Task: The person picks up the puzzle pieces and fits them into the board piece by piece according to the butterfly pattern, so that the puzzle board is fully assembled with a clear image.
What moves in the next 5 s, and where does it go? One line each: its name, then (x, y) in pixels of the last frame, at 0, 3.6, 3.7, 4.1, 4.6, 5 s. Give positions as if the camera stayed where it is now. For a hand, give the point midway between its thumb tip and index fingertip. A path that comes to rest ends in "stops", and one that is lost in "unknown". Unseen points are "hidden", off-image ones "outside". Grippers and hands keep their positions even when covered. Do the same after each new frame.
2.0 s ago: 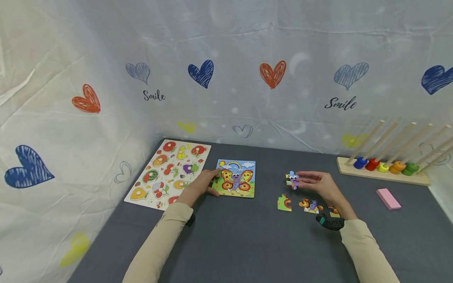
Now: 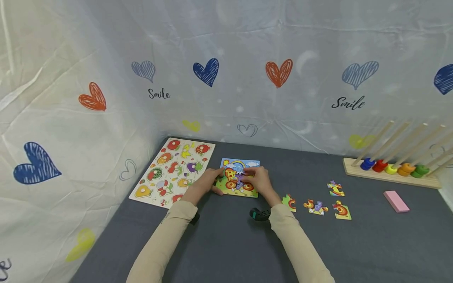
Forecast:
yellow upper wing puzzle piece: (335, 189) (337, 188) (337, 188) (328, 188) (315, 188) (314, 186)
right hand: (241, 174) (340, 188) (341, 189) (334, 189) (320, 187) (318, 185)

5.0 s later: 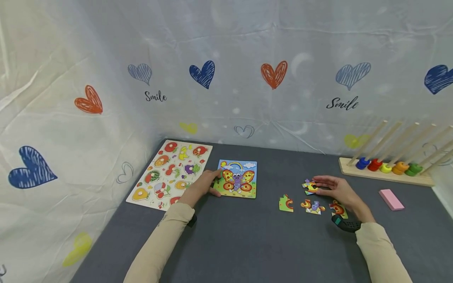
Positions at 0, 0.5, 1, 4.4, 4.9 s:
yellow upper wing puzzle piece: (310, 186) (308, 186) (310, 186) (252, 176) (248, 176)
right hand: (314, 185) (312, 184) (311, 183) (257, 176) (250, 175)

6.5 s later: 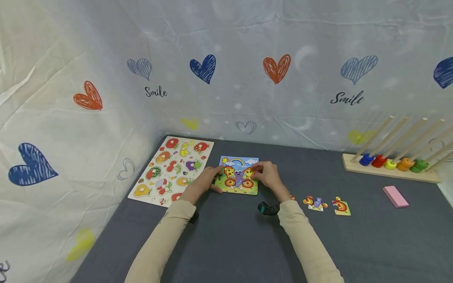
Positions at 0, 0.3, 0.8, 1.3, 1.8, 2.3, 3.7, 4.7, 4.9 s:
green corner puzzle piece: (292, 198) (292, 198) (292, 198) (292, 198) (292, 198) (289, 201) (250, 187) (225, 183) (225, 183)
right hand: (249, 173) (249, 174) (249, 175) (251, 174) (279, 179) (292, 199) (253, 189) (226, 183) (225, 183)

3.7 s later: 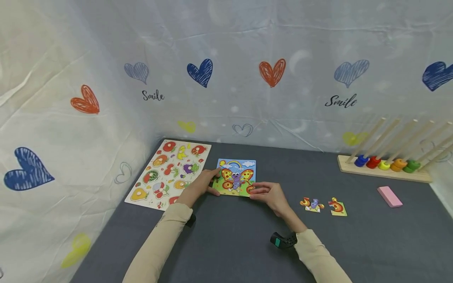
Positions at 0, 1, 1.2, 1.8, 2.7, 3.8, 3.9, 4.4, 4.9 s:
green corner puzzle piece: (248, 189) (223, 185) stops
purple butterfly tail puzzle piece: (312, 205) (312, 205) (312, 205) (312, 205) (312, 205) (313, 205) (313, 205) (302, 205) (272, 195)
right hand: (250, 191) (224, 185) (223, 185) (223, 185) (267, 184) (314, 205) (313, 206) (304, 203) (275, 194)

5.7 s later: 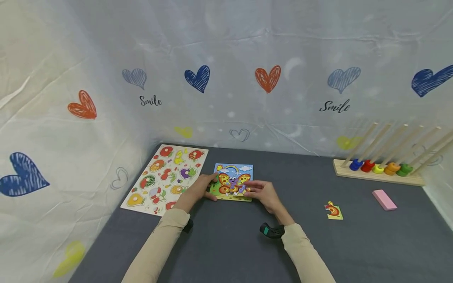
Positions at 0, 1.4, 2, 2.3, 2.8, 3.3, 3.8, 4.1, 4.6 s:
right hand: (243, 189) (231, 189) (231, 190) (231, 190) (261, 187) (304, 193) (327, 201) (336, 208) (337, 211)

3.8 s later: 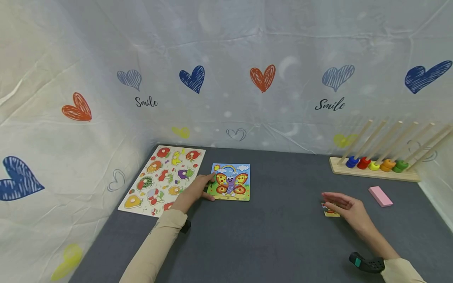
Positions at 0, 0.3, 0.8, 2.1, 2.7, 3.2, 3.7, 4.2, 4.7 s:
orange wing corner puzzle piece: (331, 211) (330, 208) (331, 208) (288, 192) (266, 190) (244, 189) (240, 190) stops
right hand: (324, 199) (333, 206) (334, 209) (291, 194) (269, 191) (247, 189) (242, 191) stops

